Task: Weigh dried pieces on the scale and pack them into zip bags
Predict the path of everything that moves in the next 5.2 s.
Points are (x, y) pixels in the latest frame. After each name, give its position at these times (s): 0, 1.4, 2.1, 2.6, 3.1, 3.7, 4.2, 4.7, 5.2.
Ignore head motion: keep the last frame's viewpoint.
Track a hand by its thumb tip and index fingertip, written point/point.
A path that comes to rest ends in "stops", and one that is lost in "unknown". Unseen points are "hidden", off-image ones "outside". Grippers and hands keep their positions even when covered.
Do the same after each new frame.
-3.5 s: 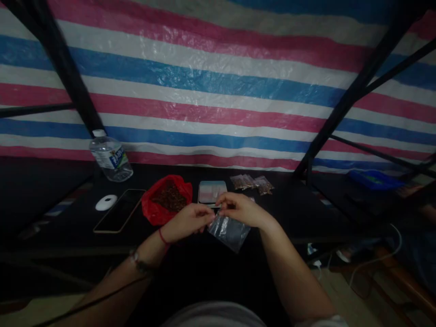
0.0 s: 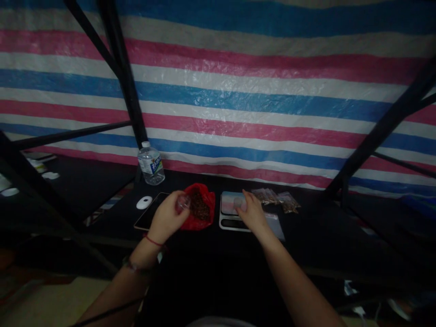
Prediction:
small clear zip bag: (183, 203) hidden (177, 212) (173, 212) (179, 207) (177, 210) (177, 210) (177, 211) (186, 217)
small clear cup: (238, 203) (202, 201) (195, 203) (200, 202) (196, 199) (199, 198) (202, 200) (202, 201) (216, 197)
right hand: (237, 206)/(240, 191) (206, 206)/(202, 203) (193, 210)/(188, 206) (199, 209)/(195, 200) (195, 204)/(191, 203) (196, 206)/(193, 197) (200, 208)/(197, 199) (200, 208)/(198, 199) (211, 204)/(212, 195)

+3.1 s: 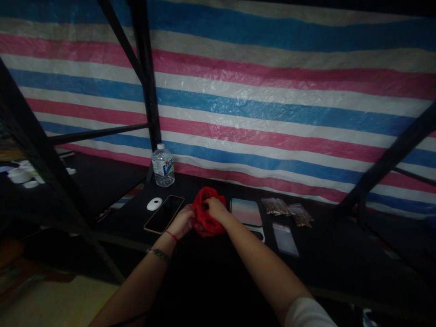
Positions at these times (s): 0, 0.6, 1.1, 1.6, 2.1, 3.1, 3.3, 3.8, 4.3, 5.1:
small clear zip bag: (191, 212) (188, 215) (188, 215) (189, 216) (196, 222) (212, 236) (215, 235) (228, 252) (233, 241) (221, 240)
small clear cup: (206, 205) (209, 204) (213, 207) (213, 207) (228, 204) (251, 211) stops
red plastic bag of dried pieces: (208, 212) (208, 212) (209, 212) (208, 212) (205, 211) (199, 209) stops
right hand: (204, 210)/(200, 208) (206, 212)/(203, 202) (210, 215)/(208, 205) (210, 215)/(208, 205) (222, 211)/(223, 202) (260, 218)/(263, 205) (263, 222)/(262, 213) (233, 253)/(226, 257) (240, 254)/(233, 239) (240, 229)/(241, 221)

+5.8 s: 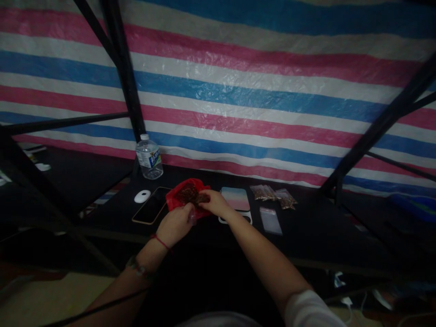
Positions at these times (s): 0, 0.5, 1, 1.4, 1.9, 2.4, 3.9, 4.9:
small clear zip bag: (191, 216) (194, 220) (194, 220) (198, 217) (212, 232) (214, 237) (214, 240) (215, 242)
small clear cup: (203, 198) (200, 200) (202, 198) (218, 191) (235, 197) stops
left hand: (191, 217)/(192, 215) (192, 218)/(194, 216) (192, 220)/(195, 216) (198, 217)/(203, 208) (220, 243)/(220, 223) (219, 247)/(220, 238) (218, 251)/(222, 243) (218, 250)/(222, 242)
right hand: (201, 203)/(199, 191) (199, 204)/(196, 193) (199, 203)/(198, 192) (215, 197)/(215, 186) (236, 198)/(238, 188) (199, 203)/(190, 200) (192, 203)/(187, 203) (198, 195)/(194, 193)

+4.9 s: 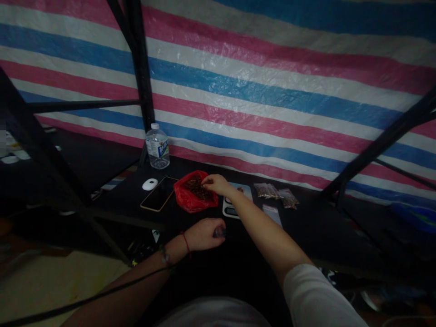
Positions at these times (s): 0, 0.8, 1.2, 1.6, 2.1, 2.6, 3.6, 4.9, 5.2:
small clear zip bag: (219, 233) (219, 223) (212, 213) (226, 213) (228, 215) (220, 232) (210, 210) (171, 185) (175, 180)
small clear cup: (240, 191) (240, 191) (240, 191) (240, 191) (240, 191) (240, 191) (225, 203) (196, 184) (194, 184)
left hand: (222, 240)/(226, 233) (225, 234)/(225, 219) (217, 218)/(216, 206) (219, 220)/(218, 199) (221, 224)/(221, 200) (226, 241)/(230, 221) (219, 217)/(215, 205) (174, 179)/(177, 183) (177, 169)/(180, 177)
right hand: (204, 187)/(200, 185) (203, 192)/(196, 191) (219, 207)/(213, 209) (232, 221)/(226, 217) (236, 220)/(229, 216) (223, 232)/(222, 232) (222, 211)/(221, 193) (201, 186)/(195, 184) (197, 188)/(195, 188)

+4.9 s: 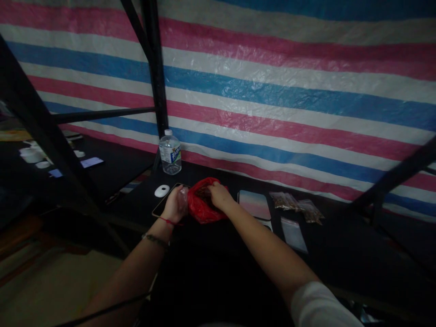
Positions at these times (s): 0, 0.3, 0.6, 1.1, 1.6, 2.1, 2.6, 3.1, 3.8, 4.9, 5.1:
small clear zip bag: (183, 193) (187, 187) (190, 189) (186, 194) (187, 203) (189, 203) (187, 204) (190, 206) stops
small clear cup: (208, 192) (206, 191) (207, 191) (213, 190) (214, 201) (211, 201) (216, 201) (212, 207) (214, 198) (218, 198) (220, 199)
left hand: (185, 186)/(189, 191) (189, 176)/(192, 184) (193, 177)/(194, 187) (190, 181)/(192, 189) (191, 188)/(194, 197) (192, 190)/(197, 197) (189, 192)/(194, 196) (192, 193)/(200, 198) (192, 193)/(202, 194) stops
right hand: (213, 194)/(207, 191) (209, 195)/(207, 195) (208, 196)/(206, 193) (212, 198)/(208, 190) (218, 207)/(212, 206) (210, 208)/(205, 203) (216, 208)/(210, 202) (212, 215)/(204, 208) (211, 209)/(208, 195) (214, 207)/(213, 194) (218, 206)/(216, 193)

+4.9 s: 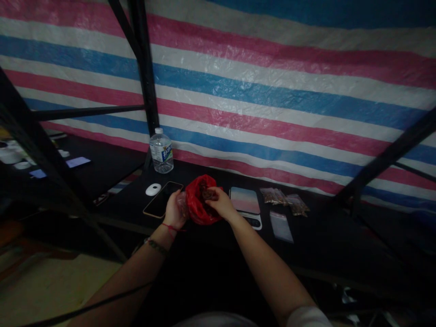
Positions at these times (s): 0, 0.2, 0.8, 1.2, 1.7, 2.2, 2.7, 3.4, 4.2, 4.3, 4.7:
small clear zip bag: (181, 203) (181, 203) (181, 201) (181, 200) (232, 252) (238, 248) (244, 232) (228, 232) (221, 222) (224, 230) (228, 235)
small clear cup: (210, 194) (211, 196) (240, 195) (249, 200) (252, 201) (252, 201) (252, 201) (252, 201) (249, 213) (243, 227) (239, 234)
right hand: (206, 204)/(205, 191) (210, 203)/(208, 190) (238, 200)/(238, 189) (250, 202)/(253, 190) (237, 259)/(235, 271) (250, 252)/(243, 260) (252, 241)/(242, 228) (242, 223)/(242, 218) (242, 219)/(243, 203) (236, 236)/(238, 216) (237, 239)/(231, 226)

